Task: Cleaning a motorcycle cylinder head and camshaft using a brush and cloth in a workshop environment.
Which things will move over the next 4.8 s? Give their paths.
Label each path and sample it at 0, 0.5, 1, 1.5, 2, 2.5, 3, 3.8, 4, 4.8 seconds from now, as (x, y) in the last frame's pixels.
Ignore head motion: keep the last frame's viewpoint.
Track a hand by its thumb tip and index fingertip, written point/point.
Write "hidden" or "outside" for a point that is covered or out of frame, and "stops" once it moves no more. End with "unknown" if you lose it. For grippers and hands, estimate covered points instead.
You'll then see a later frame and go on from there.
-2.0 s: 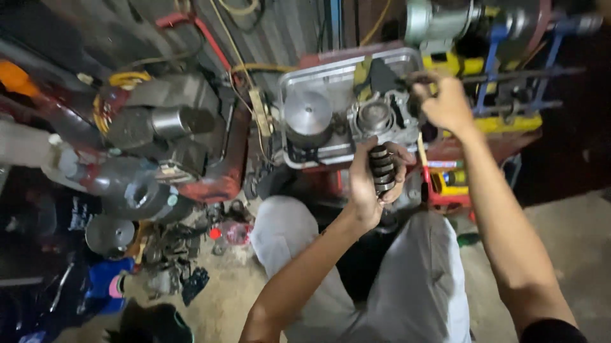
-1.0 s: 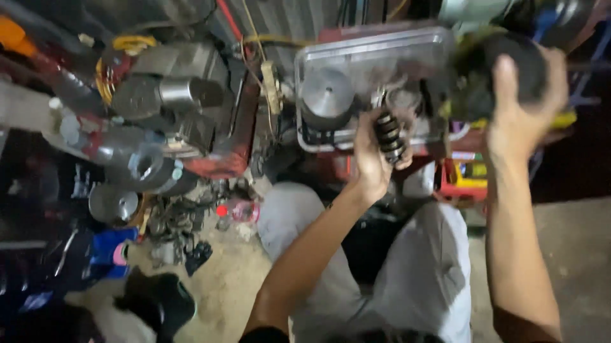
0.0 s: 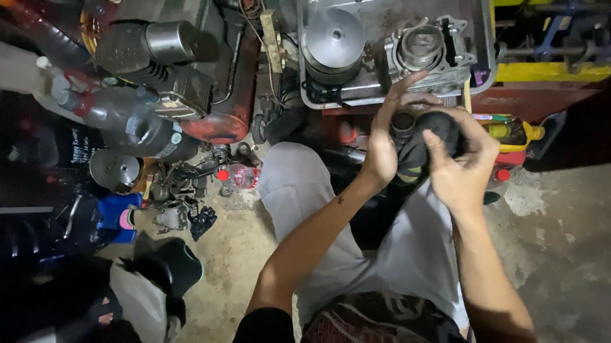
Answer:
dark metal camshaft: (402, 129) (404, 126) (406, 123) (400, 124) (401, 132) (400, 134) (408, 118) (401, 131) (399, 132) (398, 135)
olive green and black cloth: (427, 143) (432, 140) (448, 135) (434, 132) (428, 134) (428, 137) (446, 129) (439, 142) (433, 144) (433, 144)
left hand: (393, 94)/(421, 70) (414, 99)/(432, 77) (397, 101)/(411, 97) (391, 95)/(388, 89) (389, 100)/(387, 89) (389, 97)/(388, 92) (392, 89)/(391, 80) (396, 99)/(405, 87) (390, 96)/(397, 87) (392, 94)/(397, 85)
right hand: (420, 129)/(426, 117) (413, 135)/(434, 112) (467, 114)/(462, 97) (427, 141)/(432, 106) (406, 144)/(427, 106) (405, 131)/(414, 122) (417, 126)/(439, 102) (413, 139)/(427, 118) (416, 140)/(422, 123) (405, 150)/(418, 124)

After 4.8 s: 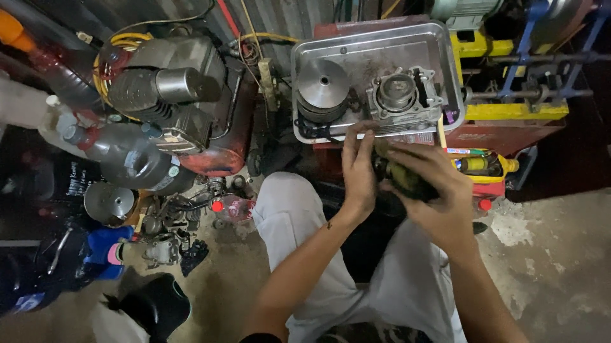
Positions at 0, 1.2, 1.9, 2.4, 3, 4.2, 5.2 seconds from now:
dark metal camshaft: (380, 167) (382, 166) (377, 158) (374, 154) (362, 154) (355, 145) (392, 141)
olive green and black cloth: (405, 175) (407, 177) (395, 173) (406, 163) (402, 170) (421, 44) (433, 43)
left hand: (371, 131)/(375, 122) (370, 134)/(375, 121) (371, 137)/(377, 125) (354, 135)/(359, 129) (340, 132)/(344, 124) (337, 121)/(356, 131) (373, 130)/(372, 126)
right hand: (383, 181)/(392, 158) (395, 167)/(390, 172) (395, 198)/(391, 160) (422, 155)/(438, 135) (419, 156)/(422, 146) (431, 40)/(433, 25) (396, 159)/(398, 134)

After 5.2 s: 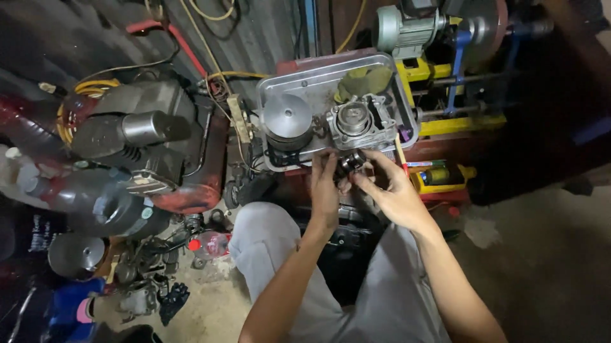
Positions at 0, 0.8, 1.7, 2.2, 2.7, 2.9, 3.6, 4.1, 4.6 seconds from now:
dark metal camshaft: (349, 164) (349, 164) (343, 168) (331, 177) (335, 168) (339, 168) (332, 155) (341, 157) (342, 158)
olive green and black cloth: (364, 83) (364, 83) (364, 83) (364, 83) (364, 83) (364, 83) (364, 83) (354, 89) (389, 66)
left hand: (331, 155)/(331, 151) (336, 154)/(328, 147) (326, 160)/(328, 154) (325, 158)/(322, 154) (323, 157)/(320, 153) (328, 155)/(324, 155) (317, 150)/(318, 148) (325, 147)/(331, 147) (323, 149)/(332, 148)
right hand: (355, 181)/(354, 157) (355, 169)/(351, 159) (443, 191)/(474, 118) unknown

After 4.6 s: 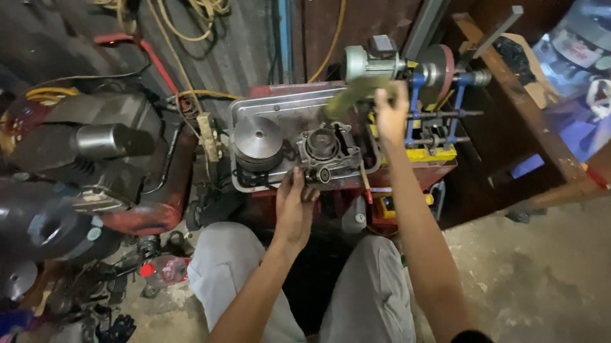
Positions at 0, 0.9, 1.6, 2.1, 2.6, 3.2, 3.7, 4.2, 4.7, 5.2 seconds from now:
dark metal camshaft: (313, 177) (306, 179) (304, 181) (311, 183) (311, 187) (301, 182) (303, 186) (301, 189) (299, 167) (301, 170)
olive green and black cloth: (358, 97) (331, 199) (327, 201) (348, 193) (375, 165) (336, 111) (339, 118) stops
left hand: (296, 167)/(304, 167) (315, 179)/(312, 165) (310, 179)/(307, 162) (313, 182)/(311, 166) (308, 184)/(302, 169) (286, 173)/(291, 163) (296, 179)/(294, 169) (277, 183)/(267, 164) (292, 180)/(288, 167) (306, 181)/(298, 173)
right hand: (382, 90)/(397, 83) (327, 207)/(336, 180) (333, 217)/(328, 191) (347, 198)/(347, 176) (387, 155)/(402, 144) (349, 120)/(346, 95) (314, 199)/(312, 181) (297, 193)/(303, 180) (297, 186)/(297, 182) (296, 188)/(301, 192)

